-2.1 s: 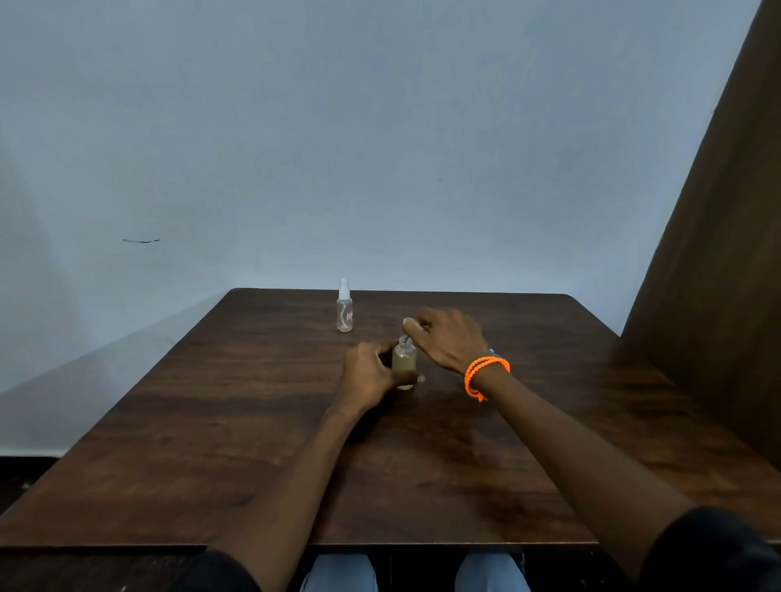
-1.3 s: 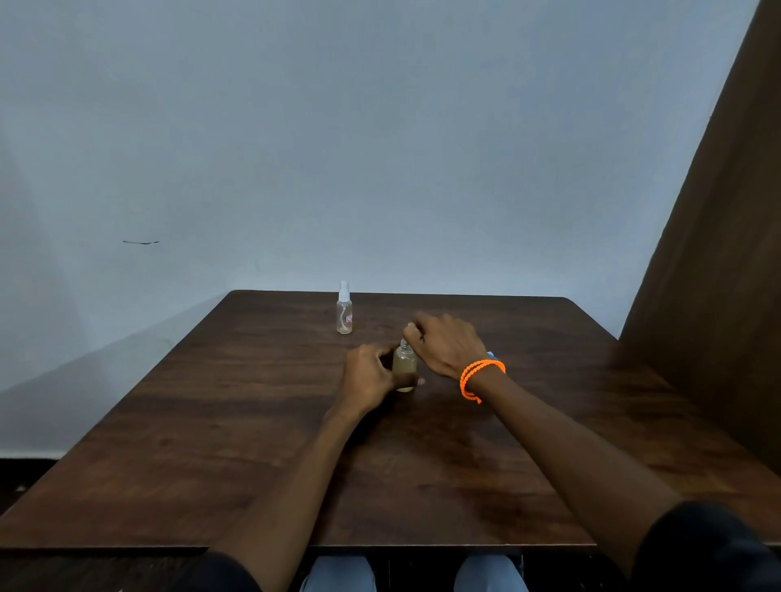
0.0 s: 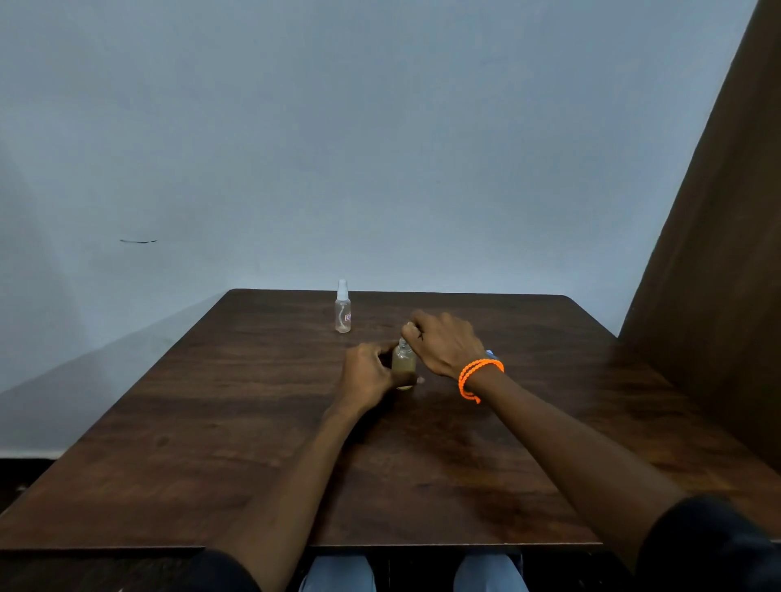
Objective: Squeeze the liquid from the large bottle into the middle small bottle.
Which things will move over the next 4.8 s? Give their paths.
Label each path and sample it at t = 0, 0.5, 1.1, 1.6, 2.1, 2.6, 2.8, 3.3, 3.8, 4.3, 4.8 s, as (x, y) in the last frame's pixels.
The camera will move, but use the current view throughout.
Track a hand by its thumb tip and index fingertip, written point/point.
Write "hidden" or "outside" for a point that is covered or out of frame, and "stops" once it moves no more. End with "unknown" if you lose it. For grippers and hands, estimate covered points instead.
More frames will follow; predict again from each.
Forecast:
large blue pump bottle: (451, 349) (462, 366) (459, 354) stops

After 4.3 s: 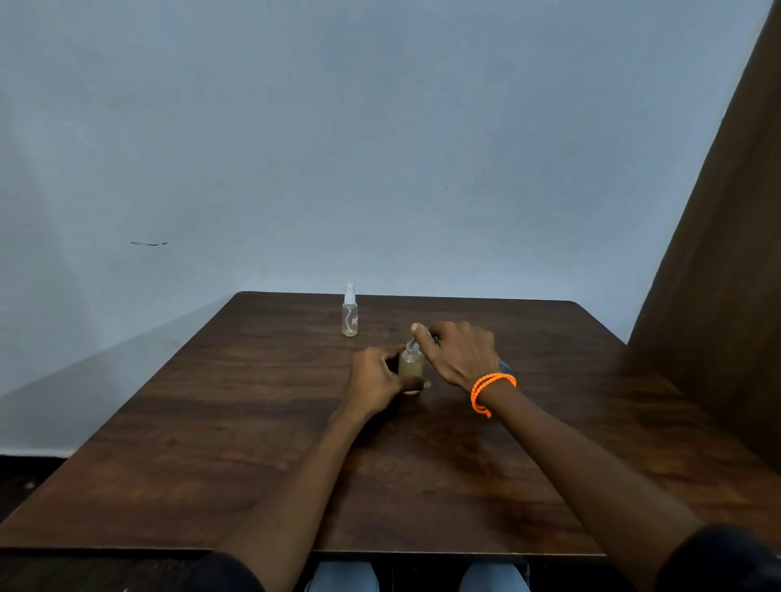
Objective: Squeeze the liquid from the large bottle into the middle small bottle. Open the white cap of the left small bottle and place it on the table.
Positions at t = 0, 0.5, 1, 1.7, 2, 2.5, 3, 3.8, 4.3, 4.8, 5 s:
small clear bottle with pink print: (350, 320) (350, 320) (350, 320) (350, 320) (350, 320) (350, 320) (350, 320) (350, 320) (350, 320) (354, 311) (366, 312)
white spray cap with tube: (349, 294) (349, 294) (349, 294) (349, 294) (349, 294) (349, 294) (349, 294) (349, 294) (349, 294) (349, 294) (373, 284)
left hand: (428, 386)/(415, 354) (428, 385)/(417, 355) (430, 384)/(416, 353) (428, 385)/(414, 353) (429, 385)/(415, 356) (428, 385)/(412, 353) (429, 386)/(414, 353) (426, 376)/(413, 351) (401, 336)/(385, 316) (366, 311)/(359, 311) (385, 316)/(364, 310)
right hand: (415, 323)/(430, 340) (416, 324)/(434, 344) (416, 325)/(436, 348) (419, 324)/(437, 349) (419, 326)/(439, 352) (421, 325)/(439, 353) (424, 324)/(441, 352) (515, 290)/(495, 315) (493, 327)/(491, 334) (509, 207)/(510, 220) (358, 281)/(382, 280)

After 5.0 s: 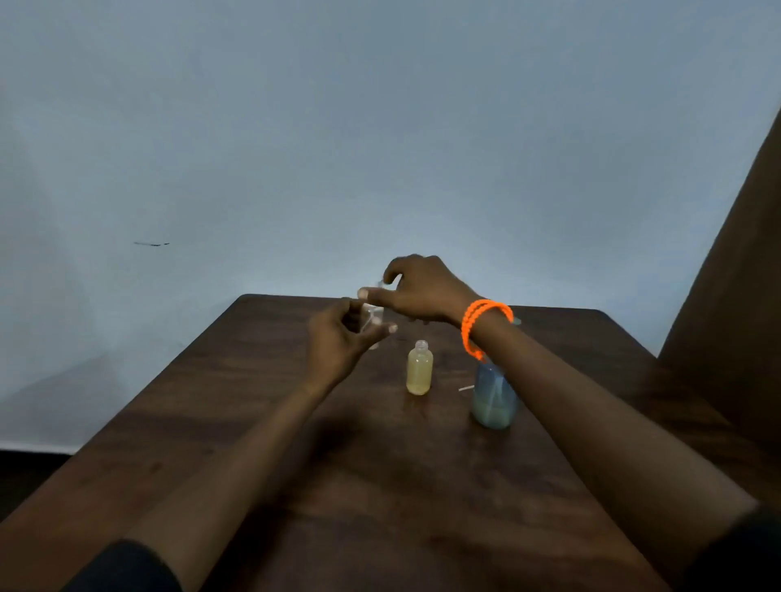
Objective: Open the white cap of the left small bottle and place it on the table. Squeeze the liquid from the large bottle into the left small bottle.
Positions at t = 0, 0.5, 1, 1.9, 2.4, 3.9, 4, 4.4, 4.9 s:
small clear bottle with pink print: (371, 325) (376, 357) (376, 376) (382, 383) (354, 360) (467, 346) stops
white spray cap with tube: (381, 290) (384, 307) (387, 328) (390, 341) (448, 421) (468, 452) stops
left hand: (392, 329)/(369, 322) (392, 368)/(368, 366) (389, 384)/(375, 380) (389, 388)/(384, 376) (365, 361)/(363, 346) (479, 364)/(467, 326) stops
right hand: (361, 292)/(388, 290) (361, 340)/(390, 329) (364, 348)/(387, 339) (376, 361)/(392, 355) (446, 426)/(449, 420) (492, 306)/(472, 340) (493, 307)/(473, 340) (497, 313)/(481, 341) (468, 264)/(471, 320)

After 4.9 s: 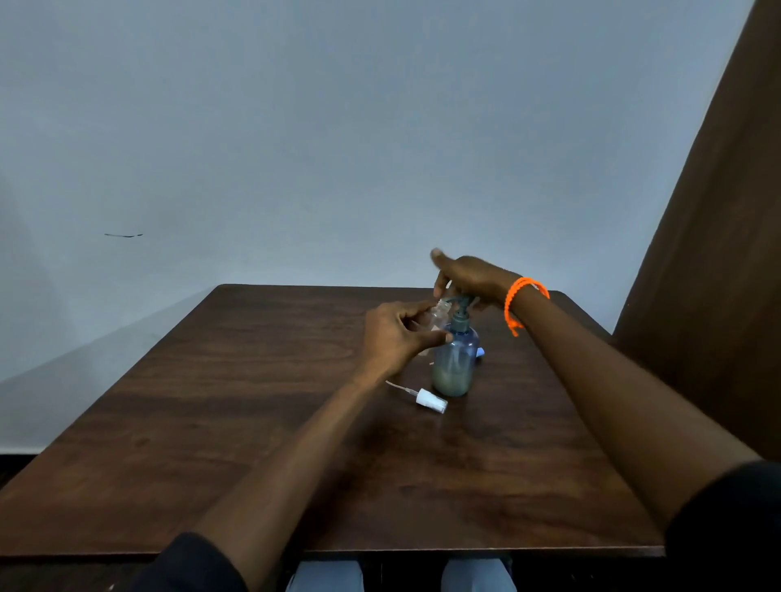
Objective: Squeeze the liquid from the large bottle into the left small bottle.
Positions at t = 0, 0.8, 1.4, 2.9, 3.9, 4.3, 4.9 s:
right hand: (433, 246)/(438, 298) (427, 280)/(436, 308) (429, 275)/(439, 301) (435, 275)/(440, 309) (432, 290)/(436, 309) (431, 286)/(436, 308) (454, 303)/(453, 315)

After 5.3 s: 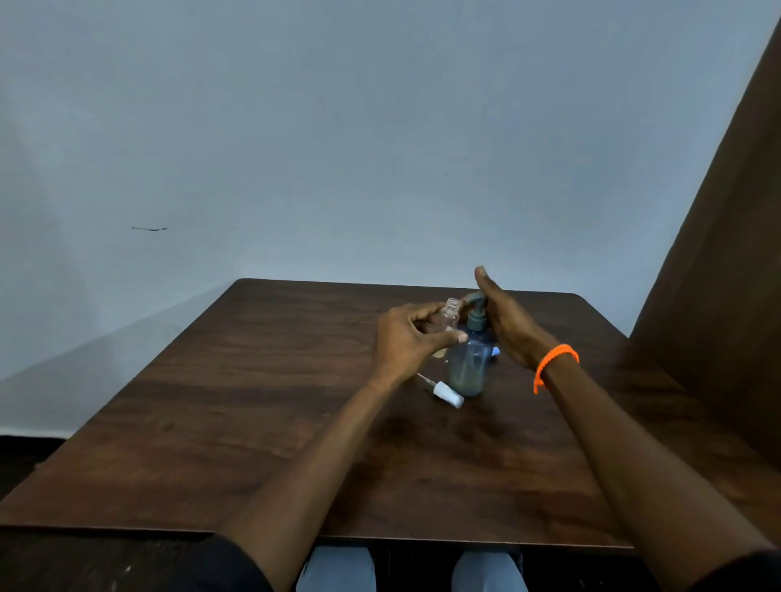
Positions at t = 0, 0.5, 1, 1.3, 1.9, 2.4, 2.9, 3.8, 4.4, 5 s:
large blue pump bottle: (470, 358) (475, 352) (469, 356) (464, 357) (463, 357) (463, 353) (457, 350) (451, 353) (459, 352) (455, 347)
small clear bottle with pink print: (448, 320) (431, 335) (421, 344) (415, 356) (413, 368) (414, 369) (412, 369) (408, 375) stops
left hand: (465, 333)/(447, 306) (445, 351)/(432, 319) (435, 360)/(416, 326) (432, 368)/(413, 338) (432, 380)/(419, 358) (427, 379)/(419, 365) (425, 377)/(414, 369) (417, 276)/(445, 312) (438, 297)/(439, 329) (444, 286)/(438, 334)
right hand: (472, 266)/(457, 312) (446, 281)/(456, 333) (435, 303)/(460, 343) (427, 310)/(458, 343) (432, 332)/(455, 344) (422, 328)/(459, 355) (417, 327)/(447, 351) (439, 311)/(449, 351) (455, 315)/(447, 351) (459, 310)/(476, 350)

